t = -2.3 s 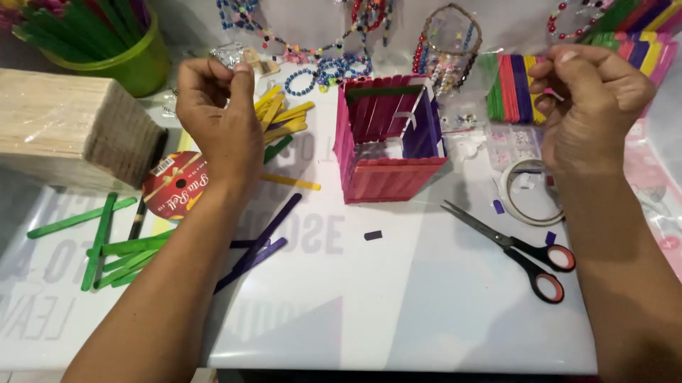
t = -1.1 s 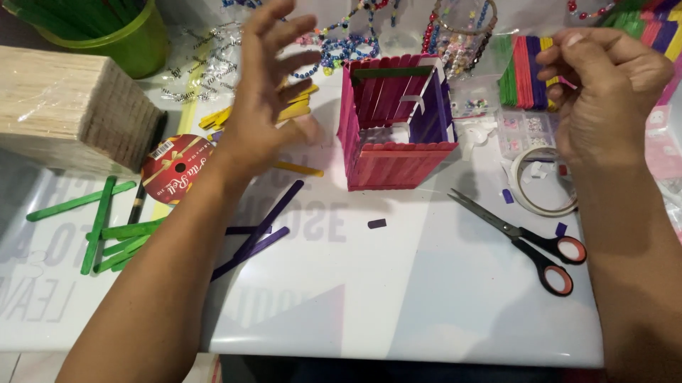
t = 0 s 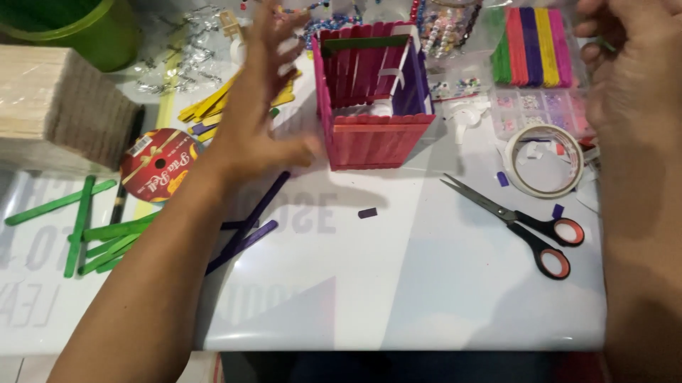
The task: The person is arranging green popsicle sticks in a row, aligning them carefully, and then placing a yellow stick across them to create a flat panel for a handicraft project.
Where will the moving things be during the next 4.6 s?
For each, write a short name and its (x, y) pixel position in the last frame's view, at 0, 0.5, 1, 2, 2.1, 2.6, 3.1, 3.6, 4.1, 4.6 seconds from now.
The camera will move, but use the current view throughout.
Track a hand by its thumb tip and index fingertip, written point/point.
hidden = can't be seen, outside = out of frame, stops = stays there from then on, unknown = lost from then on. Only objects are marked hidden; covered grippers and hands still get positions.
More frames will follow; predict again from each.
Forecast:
bunch of green popsicle sticks: (88, 222) (88, 222) (88, 222) (88, 222) (88, 222) (107, 238) (122, 231) (131, 229) (99, 230) (385, 247)
bunch of yellow popsicle sticks: (222, 104) (222, 104) (254, 84) (227, 101) stops
left hand: (318, 140)/outside outside (250, 113)/(226, 94) (94, 185)/(112, 205) (146, 241)/(113, 204) (140, 258)/(83, 206) (101, 250)/(86, 234) (77, 251)/(77, 248) (44, 267)/(42, 261) (310, 257)/(330, 247)
right hand: outside/(595, 7) outside outside outside/(575, 5) outside/(578, 11) outside/(577, 8) (584, 5)/(571, 16) (580, 9)/(567, 15) (578, 4)/(568, 7) (475, 263)/(432, 216)

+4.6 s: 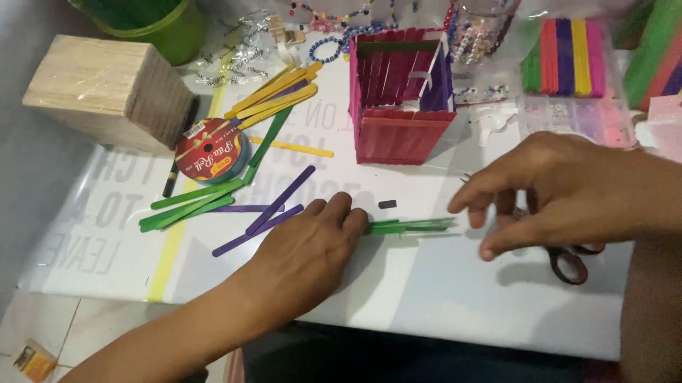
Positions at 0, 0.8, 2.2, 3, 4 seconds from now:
bunch of green popsicle sticks: (400, 227) (393, 270) (401, 236) (387, 257) (399, 205)
small dark purple stick piece: (388, 204) (400, 217) hidden (492, 172) hidden
left hand: (332, 239)/(351, 232) (347, 248)/(354, 237) (386, 239)/(372, 226) (346, 272)/(359, 257) (396, 242)/(416, 225)
right hand: (488, 258)/(449, 212) (414, 218)/(425, 217) (434, 260)/(430, 218) (397, 271)/(404, 257) (413, 220)/(393, 184)

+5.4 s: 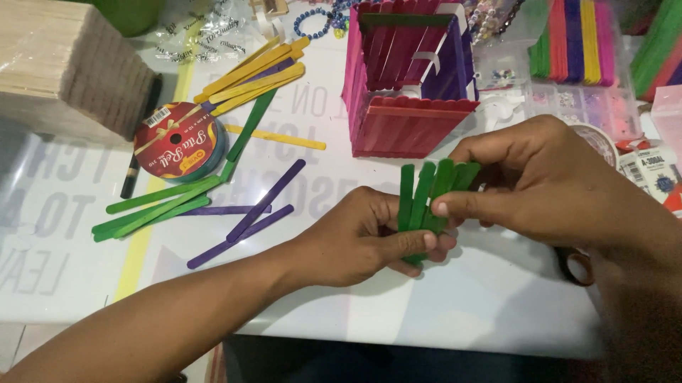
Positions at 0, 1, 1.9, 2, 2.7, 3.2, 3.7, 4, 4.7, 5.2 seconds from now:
bunch of green popsicle sticks: (426, 204) (426, 211) (437, 210) (434, 210) (431, 202) (424, 202) (417, 201) (418, 216) (417, 232) (412, 199)
left hand: (435, 242)/(454, 235) (433, 246)/(453, 241) (434, 241)/(438, 251) (431, 244)/(445, 247) (434, 231)/(435, 240) (430, 234)/(432, 238) (429, 245)/(430, 235) (433, 258)/(421, 256) (431, 282)/(424, 271) (425, 240)/(401, 246)
right hand: (433, 211)/(431, 203) (428, 211)/(439, 204) (456, 207)/(454, 192) (446, 207)/(446, 195) (450, 201)/(454, 192) (436, 213)/(432, 192) (427, 212)/(424, 182) (426, 206)/(425, 165) (436, 220)/(428, 200) (432, 214)/(426, 192)

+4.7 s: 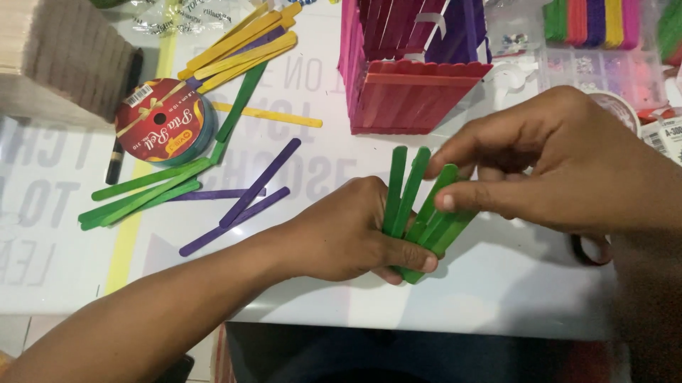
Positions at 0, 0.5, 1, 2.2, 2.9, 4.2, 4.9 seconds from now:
bunch of green popsicle sticks: (420, 216) (414, 181) (413, 144) (447, 165) (434, 241) stops
left hand: (435, 268)/(428, 257) (429, 224)/(403, 231) (430, 192)/(399, 196) (425, 192)/(433, 174) (391, 216)/(411, 225) stops
right hand: (440, 202)/(431, 181) (436, 196)/(429, 172) (433, 162)/(446, 142) (410, 182)/(417, 164) (443, 233)/(415, 230) stops

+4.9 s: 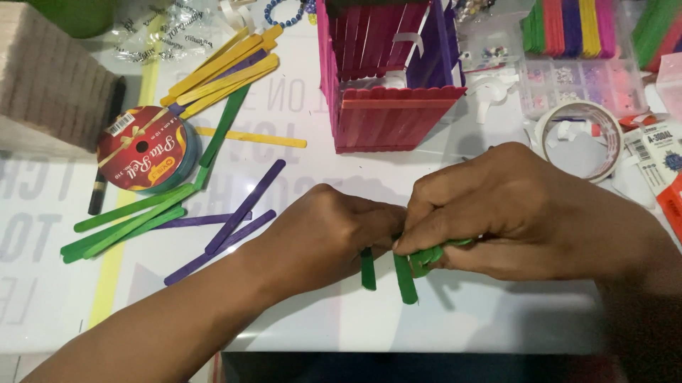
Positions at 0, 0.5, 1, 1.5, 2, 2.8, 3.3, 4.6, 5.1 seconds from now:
bunch of green popsicle sticks: (412, 262) (405, 216) (436, 226) (465, 221) (392, 231) (363, 243) (371, 243) (372, 238) (370, 232)
green popsicle stick: hidden hidden (391, 218) (391, 218) (391, 218) (389, 233) (376, 240) (371, 236) (369, 233)
green popsicle stick: hidden hidden hidden (415, 245) (414, 252) (430, 246) (430, 246) (382, 237) (380, 231)
green popsicle stick: hidden hidden hidden (437, 236) hidden hidden hidden (422, 260) (405, 254)
left hand: (374, 230)/(396, 239) (410, 250)/(409, 244) (376, 225)/(379, 229) (374, 254)/(359, 191) (374, 249)/(382, 253) (368, 265)/(346, 239) (372, 254)/(350, 251) (389, 270)/(358, 240) (388, 270)/(347, 231)
right hand: (418, 257)/(392, 252) (404, 225)/(398, 209) (416, 230)/(412, 210) (436, 218)/(433, 203) (408, 254)/(412, 257) (393, 237)/(410, 224) (395, 231)/(392, 218) (419, 243)/(402, 219) (413, 237)/(401, 210)

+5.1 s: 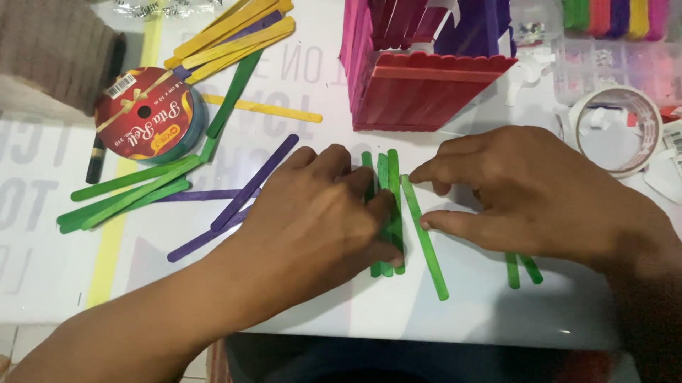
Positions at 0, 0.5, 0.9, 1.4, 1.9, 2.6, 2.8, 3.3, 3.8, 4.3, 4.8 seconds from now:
green popsicle stick: (425, 237) (421, 236) (406, 217) (407, 219) (397, 216) (397, 216) (397, 216) (396, 214) (392, 216) (396, 216) (398, 216)
green popsicle stick: (511, 262) (511, 262) (511, 262) (511, 262) (511, 262) (482, 218) (483, 217) (477, 200) (435, 239) (412, 217) (414, 215)
left hand: (402, 253)/(362, 210) (384, 247)/(344, 205) (384, 248)/(350, 208) (393, 250)/(380, 215) (397, 254)/(372, 217) (387, 250)/(368, 212) (388, 250)/(364, 214) (407, 260)/(370, 213) (399, 256)/(366, 213) stops
right hand: (433, 219)/(421, 191) (427, 220)/(422, 193) (419, 203)/(412, 174) (420, 203)/(408, 170) (472, 208)/(486, 209) (488, 231)/(479, 154) (489, 234)/(500, 172) (482, 229)/(470, 128) (440, 235)/(453, 192) (425, 224)/(412, 187) (420, 226)/(413, 184)

